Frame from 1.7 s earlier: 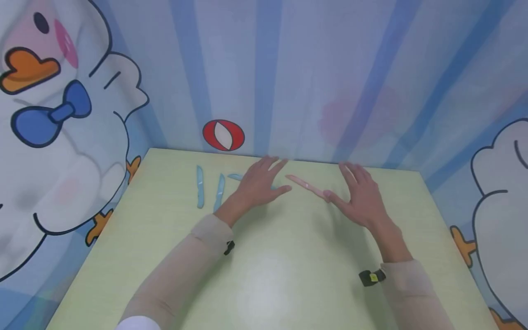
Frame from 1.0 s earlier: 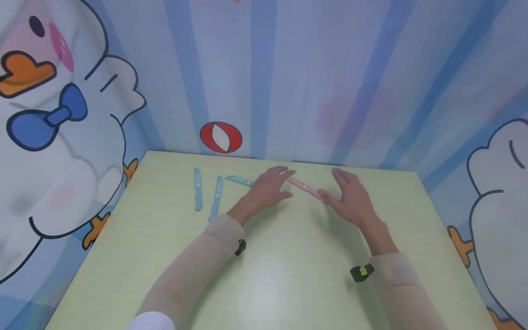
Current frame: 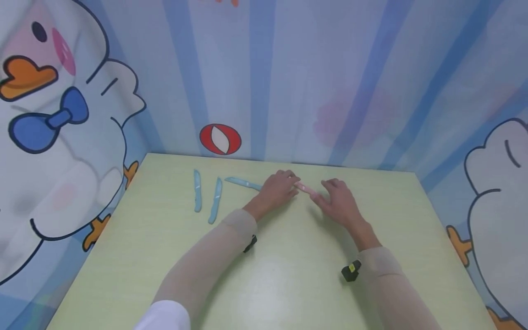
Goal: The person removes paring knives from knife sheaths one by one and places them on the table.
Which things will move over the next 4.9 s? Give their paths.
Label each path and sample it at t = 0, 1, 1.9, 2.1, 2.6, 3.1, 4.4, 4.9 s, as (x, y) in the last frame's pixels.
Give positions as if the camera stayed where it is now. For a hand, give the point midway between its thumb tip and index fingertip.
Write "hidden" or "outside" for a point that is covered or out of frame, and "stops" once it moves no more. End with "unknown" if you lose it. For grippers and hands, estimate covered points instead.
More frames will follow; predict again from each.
pink knife sheath: (299, 185) (302, 189) (301, 192) (301, 192) (300, 192) (300, 192) (302, 197) (301, 199)
left hand: (295, 184) (298, 188) (297, 188) (296, 188) (296, 189) (296, 189) (296, 196) (293, 197)
right hand: (313, 186) (312, 191) (311, 194) (311, 194) (311, 194) (312, 194) (318, 198) (319, 199)

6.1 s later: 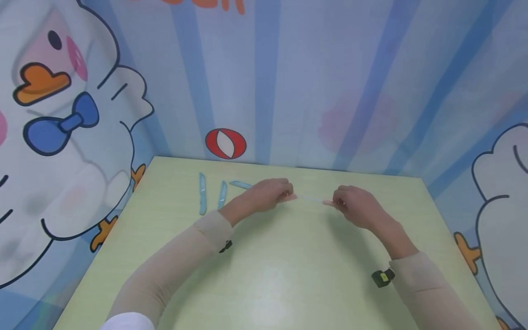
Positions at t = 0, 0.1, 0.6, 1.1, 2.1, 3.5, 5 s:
pink-handled paring knife: (328, 203) (327, 202) (325, 200) (321, 203) (317, 217) (315, 227) (316, 231)
pink knife sheath: (290, 197) (291, 195) (297, 200) (303, 206) (307, 226) (307, 233) (306, 235)
left hand: (288, 196) (289, 194) (293, 195) (297, 200) (301, 216) (298, 224) (288, 205)
right hand: (327, 203) (326, 202) (323, 203) (318, 206) (314, 220) (314, 228) (313, 209)

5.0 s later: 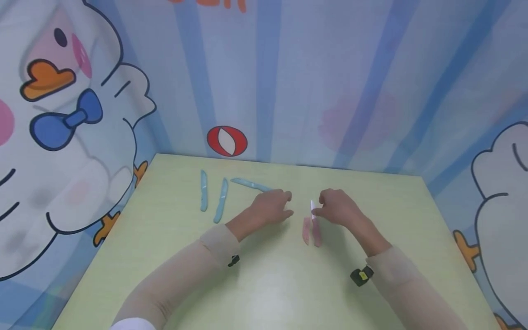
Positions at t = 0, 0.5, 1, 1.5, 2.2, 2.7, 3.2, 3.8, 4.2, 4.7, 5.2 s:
blue knife sheath: (242, 182) (242, 182) (242, 182) (242, 182) (242, 182) (242, 182) (249, 181) (252, 184) stops
left hand: (288, 203) (282, 196) (273, 191) (262, 186) (246, 179) (246, 178) (251, 180) (251, 183) stops
right hand: (313, 206) (305, 198) (298, 194) (289, 191) (274, 187) (265, 185) (265, 186) (268, 188) stops

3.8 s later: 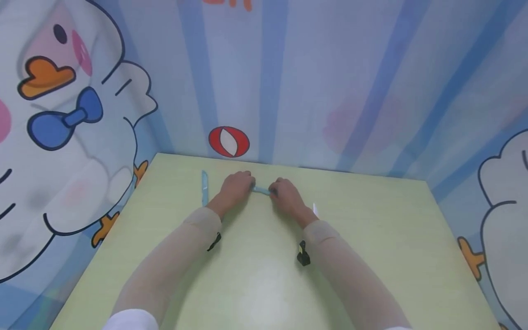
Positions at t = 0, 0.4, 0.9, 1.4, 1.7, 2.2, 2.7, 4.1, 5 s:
blue-handled paring knife: (263, 191) (264, 191) (263, 190) (263, 194) (263, 196) (267, 195) (276, 197) (287, 209) (288, 212)
blue knife sheath: (254, 188) (254, 188) (254, 188) (253, 190) (253, 192) (258, 192) (265, 195) (271, 207) (272, 213)
left hand: (252, 185) (254, 184) (254, 184) (254, 186) (254, 187) (257, 188) (263, 191) (269, 202) (272, 205)
right hand: (269, 190) (269, 190) (268, 191) (270, 193) (270, 194) (273, 193) (282, 195) (295, 202) (299, 206)

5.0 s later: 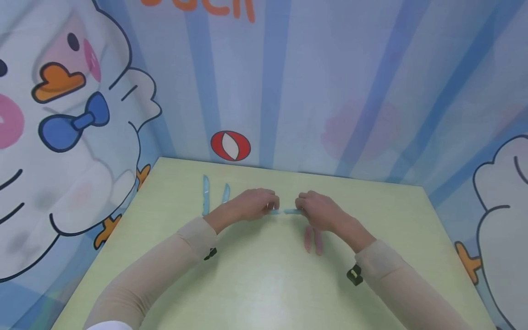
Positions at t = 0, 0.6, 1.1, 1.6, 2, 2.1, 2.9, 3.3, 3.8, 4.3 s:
blue-handled paring knife: (290, 211) (293, 210) (293, 208) (294, 205) (295, 198) (296, 198) (293, 198) (292, 203) (289, 212) (288, 217)
blue knife sheath: (274, 212) (269, 211) (265, 206) (262, 204) (262, 200) (263, 198) (280, 209) (280, 217) (278, 222) (278, 227)
left hand: (272, 207) (267, 207) (264, 202) (260, 199) (262, 194) (264, 193) (277, 200) (277, 206) (276, 211) (274, 216)
right hand: (299, 209) (302, 208) (301, 206) (303, 204) (303, 200) (302, 200) (293, 205) (290, 212) (287, 219) (287, 223)

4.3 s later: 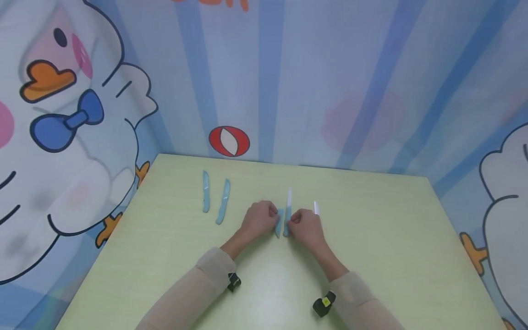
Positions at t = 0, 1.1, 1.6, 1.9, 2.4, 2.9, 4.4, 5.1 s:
left hand: (275, 211) (275, 214) (275, 214) (276, 213) (277, 207) (271, 194) (227, 180) (229, 186)
right hand: (288, 218) (288, 223) (286, 224) (286, 225) (289, 221) (299, 204) (270, 196) (250, 199)

